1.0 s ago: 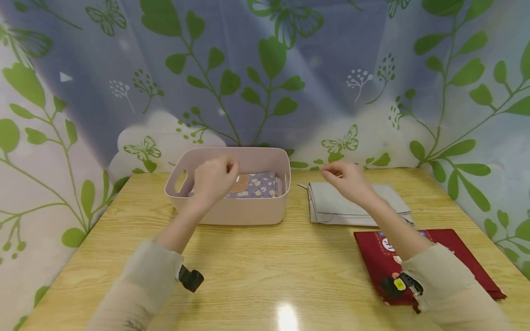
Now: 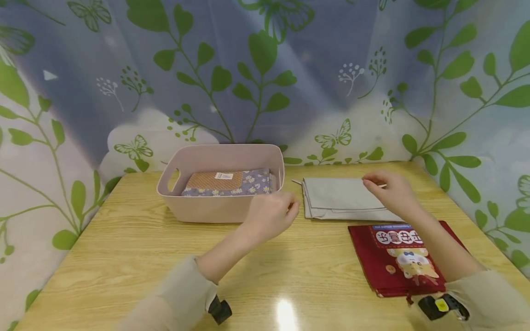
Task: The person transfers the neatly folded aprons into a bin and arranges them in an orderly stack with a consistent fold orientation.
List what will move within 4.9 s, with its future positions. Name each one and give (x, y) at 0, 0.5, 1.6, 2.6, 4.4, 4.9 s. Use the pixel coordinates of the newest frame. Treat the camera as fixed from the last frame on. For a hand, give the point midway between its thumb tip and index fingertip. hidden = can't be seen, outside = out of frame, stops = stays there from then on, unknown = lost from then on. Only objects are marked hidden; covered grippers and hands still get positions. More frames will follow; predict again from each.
left hand: (291, 204) (310, 225) (349, 253) (366, 241) (361, 239) (361, 243)
right hand: (358, 179) (383, 194) (436, 224) (446, 231) (452, 245) (451, 247)

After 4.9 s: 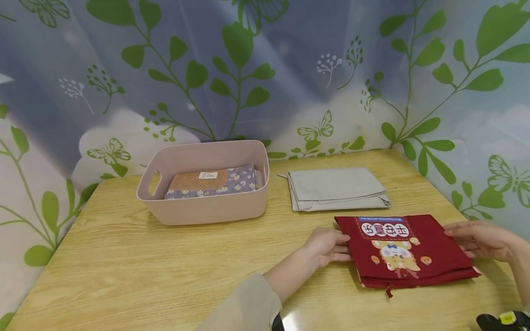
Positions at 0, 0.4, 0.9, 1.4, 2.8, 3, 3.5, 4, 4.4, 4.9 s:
folded red apron with cartoon print: (398, 250) (395, 250) (375, 245) (350, 238) (322, 228) (320, 224) (307, 210) (293, 204) (286, 198) (268, 190)
left hand: (347, 233) (340, 233) (322, 227) (298, 222) (267, 213) (265, 208) (247, 196) (235, 191) (228, 185) (211, 177)
right hand: (431, 230) (427, 230) (414, 224) (391, 219) (366, 212) (364, 208) (357, 197) (342, 189) (336, 183) (320, 173)

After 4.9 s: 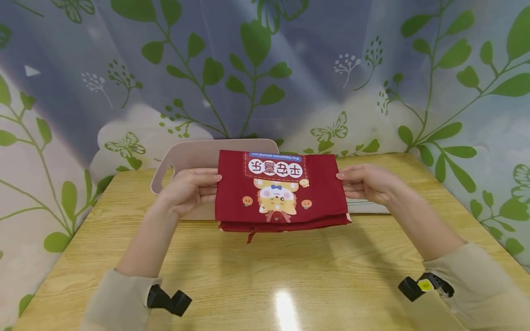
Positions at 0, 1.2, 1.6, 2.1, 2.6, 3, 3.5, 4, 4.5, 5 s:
folded red apron with cartoon print: (281, 190) (243, 173) (234, 170) (224, 166) (217, 164) (215, 163) (214, 165) (222, 184) stops
left hand: (225, 175) (199, 158) (193, 154) (186, 152) (180, 150) (177, 150) (177, 153) (170, 157) (180, 158) (207, 158)
right hand: (334, 175) (299, 156) (291, 153) (282, 149) (273, 147) (267, 148) (266, 152) (273, 148) (286, 150) (298, 159)

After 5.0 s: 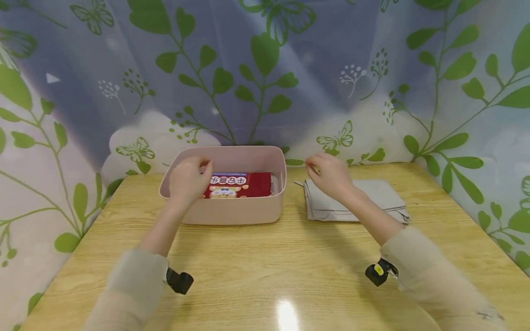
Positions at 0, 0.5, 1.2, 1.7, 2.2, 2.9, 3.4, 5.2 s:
folded light gray apron: (348, 204) (348, 204) (348, 204) (348, 204) (348, 204) (348, 204) (348, 204) (362, 203)
left hand: (215, 163) (238, 168) (270, 179) (297, 186) (321, 192) (321, 190) (315, 188) (309, 190)
right hand: (304, 165) (319, 175) (348, 180) (364, 183) (378, 184) (388, 184) (387, 183) (389, 191)

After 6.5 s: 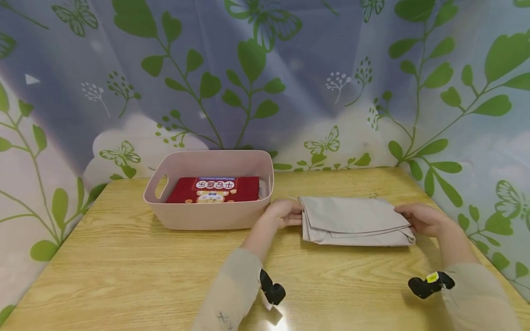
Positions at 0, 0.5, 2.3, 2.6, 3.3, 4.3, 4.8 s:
folded light gray apron: (354, 221) (358, 223) (361, 210) (357, 204) (333, 195) (292, 188) (275, 184)
left hand: (304, 204) (306, 206) (308, 190) (302, 183) (279, 176) (240, 171) (225, 169)

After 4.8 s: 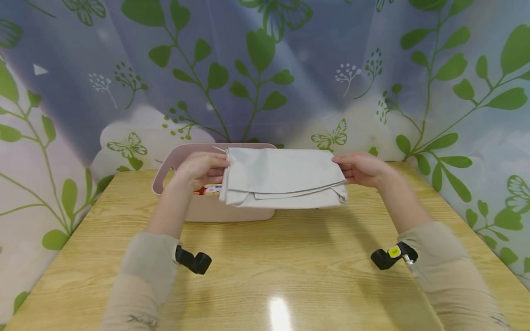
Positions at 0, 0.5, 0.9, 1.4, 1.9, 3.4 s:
folded light gray apron: (283, 177) (270, 176) (261, 174) (250, 173) (241, 170) (224, 170)
left hand: (233, 162) (221, 160) (213, 159) (205, 159) (198, 155) (183, 158)
right hand: (327, 162) (316, 161) (308, 159) (297, 159) (288, 155) (269, 157)

